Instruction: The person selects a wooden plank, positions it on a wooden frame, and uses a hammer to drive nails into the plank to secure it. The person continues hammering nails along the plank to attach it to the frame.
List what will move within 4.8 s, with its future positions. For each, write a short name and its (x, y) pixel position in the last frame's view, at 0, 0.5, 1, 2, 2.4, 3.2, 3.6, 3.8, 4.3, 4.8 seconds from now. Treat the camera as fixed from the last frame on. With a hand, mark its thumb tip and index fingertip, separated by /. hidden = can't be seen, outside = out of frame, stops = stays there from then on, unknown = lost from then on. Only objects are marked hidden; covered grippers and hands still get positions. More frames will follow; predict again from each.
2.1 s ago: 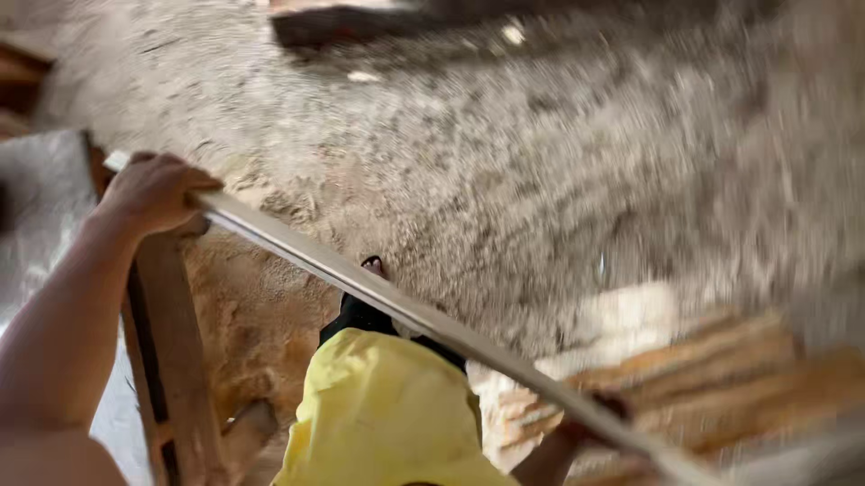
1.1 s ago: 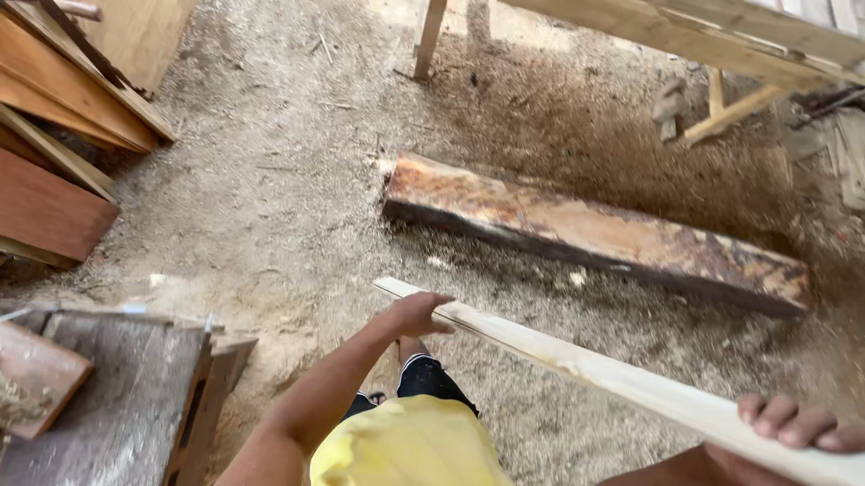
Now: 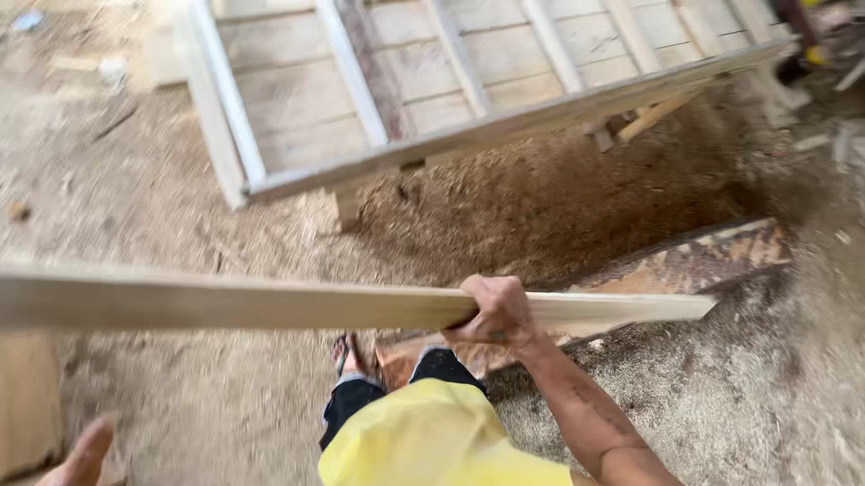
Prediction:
long grainy wooden plank: (406, 308) (503, 188) (509, 113) (515, 65) (486, 25) outside outside outside outside hidden
long pale wooden plank: (406, 308) (509, 129) (535, 31) (456, 41) (456, 41) (477, 22) (510, 20) (500, 27) (451, 32) (443, 46)
left hand: (132, 335)/(106, 329) (315, 152)/(304, 139) (347, 117)/(334, 102) (352, 105)/(349, 71) (351, 83)/(342, 54) (341, 90)/(342, 100) outside outside (340, 104)/(357, 66) (333, 118)/(341, 124)
right hand: (443, 315)/(464, 294) (492, 160)/(512, 135) (600, 11)/(611, 0) (435, 73)/(449, 75) (415, 33)/(427, 45) (451, 134)/(450, 135) (432, 151)/(432, 155) (428, 167)/(429, 172) (432, 186)/(434, 186) (438, 164)/(440, 165)

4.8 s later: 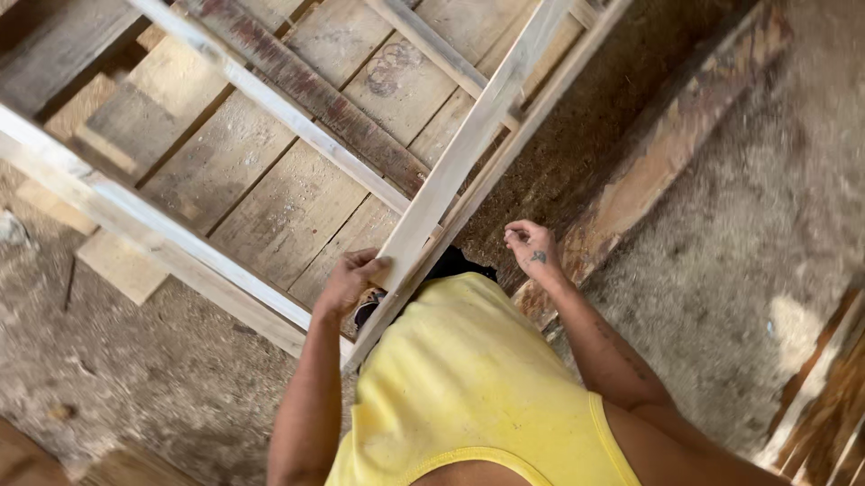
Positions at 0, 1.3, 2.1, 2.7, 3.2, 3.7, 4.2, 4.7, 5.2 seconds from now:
long pale wooden plank: (484, 119) (455, 191) (383, 288) stops
left hand: (391, 261)/(394, 253) (337, 338)/(334, 348) (293, 346)/(259, 363) (309, 340)/(264, 353) (302, 340)/(270, 341) (300, 315)/(271, 326) (218, 460)/(234, 449) unknown
right hand: (511, 231)/(509, 226) (480, 151)/(493, 124) (407, 198)/(405, 189) (314, 281)/(312, 271) (288, 297)/(282, 285) (281, 331)/(263, 313) (277, 353)/(256, 319) (230, 384)/(218, 356) (236, 385)/(225, 344)

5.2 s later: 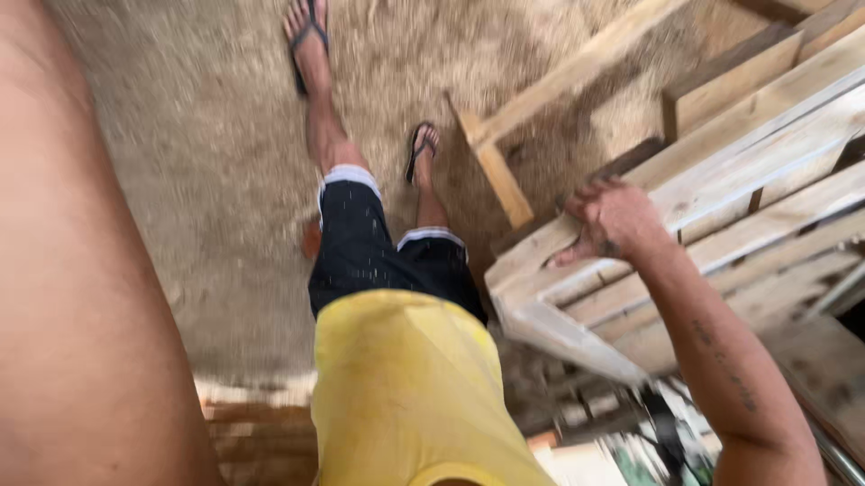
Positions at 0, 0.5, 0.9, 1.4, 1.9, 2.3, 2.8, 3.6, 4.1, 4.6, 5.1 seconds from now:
claw hammer with wooden handle: hidden (372, 238) (514, 269) (513, 284) (505, 285) (511, 285) (509, 287) (505, 273) (495, 303) (512, 342) (462, 333)
right hand: (555, 271)/(570, 205) (571, 277)/(586, 219) (579, 276)/(601, 224) (575, 296)/(586, 234) (569, 305)/(577, 244) (564, 301)/(589, 250) (545, 314)/(564, 258) (542, 313)/(561, 260) (540, 319)/(557, 266) (538, 317)/(559, 266) (538, 316)/(554, 260)

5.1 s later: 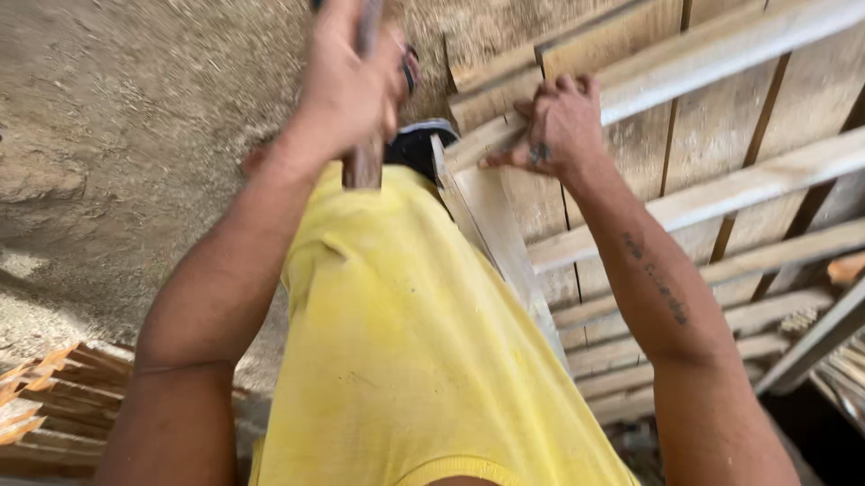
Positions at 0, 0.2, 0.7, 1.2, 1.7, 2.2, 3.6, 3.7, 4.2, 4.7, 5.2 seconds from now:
claw hammer with wooden handle: (368, 61) (454, 158) (440, 105) (414, 92) (420, 51) outside outside outside outside outside outside
left hand: (430, 82)/(396, 6) (422, 90)/(391, 26) (457, 143)/(450, 77) (456, 168)/(459, 99) (428, 81)/(441, 9) outside outside outside outside outside outside
right hand: (483, 177)/(518, 112) (488, 179)/(522, 119) (493, 182)/(528, 128) (491, 180)/(551, 65) (496, 180)/(540, 106) (487, 169)/(539, 83) outside unknown

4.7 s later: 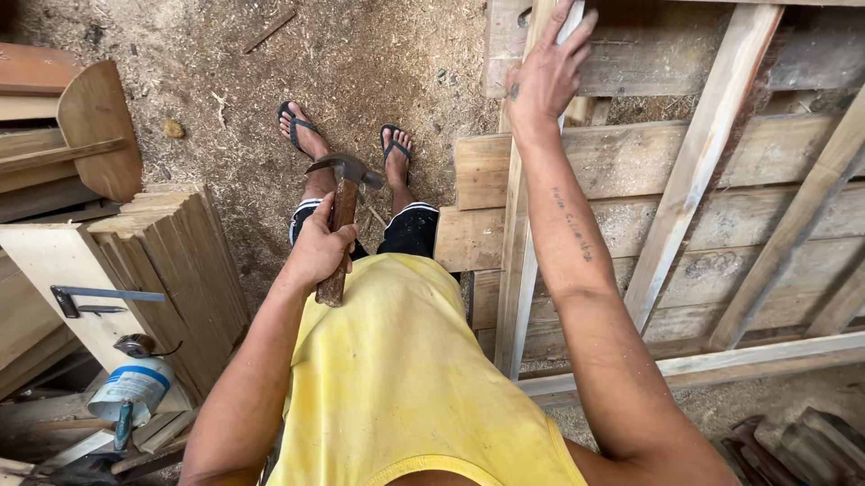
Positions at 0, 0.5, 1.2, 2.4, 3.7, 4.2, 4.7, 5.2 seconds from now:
claw hammer with wooden handle: (341, 219) (353, 219) (378, 204) (404, 175) (417, 184) (435, 168) (492, 164) (457, 161)
left hand: (359, 223)/(333, 184) (367, 228)/(349, 188) (393, 216)/(373, 177) (426, 187)/(391, 157) (471, 181)/(449, 159) (474, 170)/(469, 174) (494, 176)/(488, 178) (481, 172)/(479, 177)
right hand: (528, 67)/outside (534, 73)/outside (526, 72)/(536, 60) (532, 68)/outside (548, 46)/(582, 34) (557, 50)/(581, 51) unknown

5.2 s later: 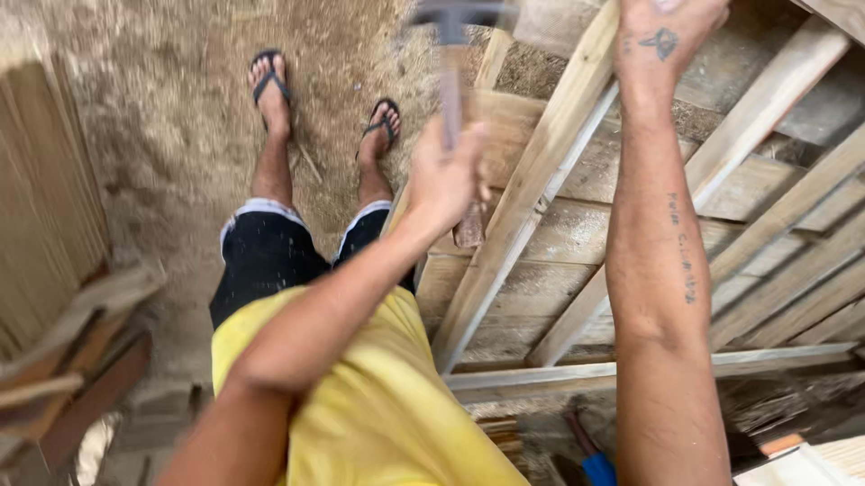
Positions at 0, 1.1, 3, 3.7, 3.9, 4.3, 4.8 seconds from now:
claw hammer with wooden handle: (456, 108) (390, 264) (340, 341) (399, 326) (446, 335) (294, 386) (127, 425)
left hand: (486, 132)/(478, 138) (411, 270)/(406, 264) (389, 333)/(392, 333) (425, 331)/(423, 337) (458, 348)/(449, 348) (314, 403)/(304, 399) (159, 438)/(152, 435)
right hand: outside (494, 274)/(506, 247) (568, 224)/(523, 215) (561, 230)/(523, 227) (567, 253)/(531, 248) (478, 361)/(486, 349) (464, 373)/(480, 363)

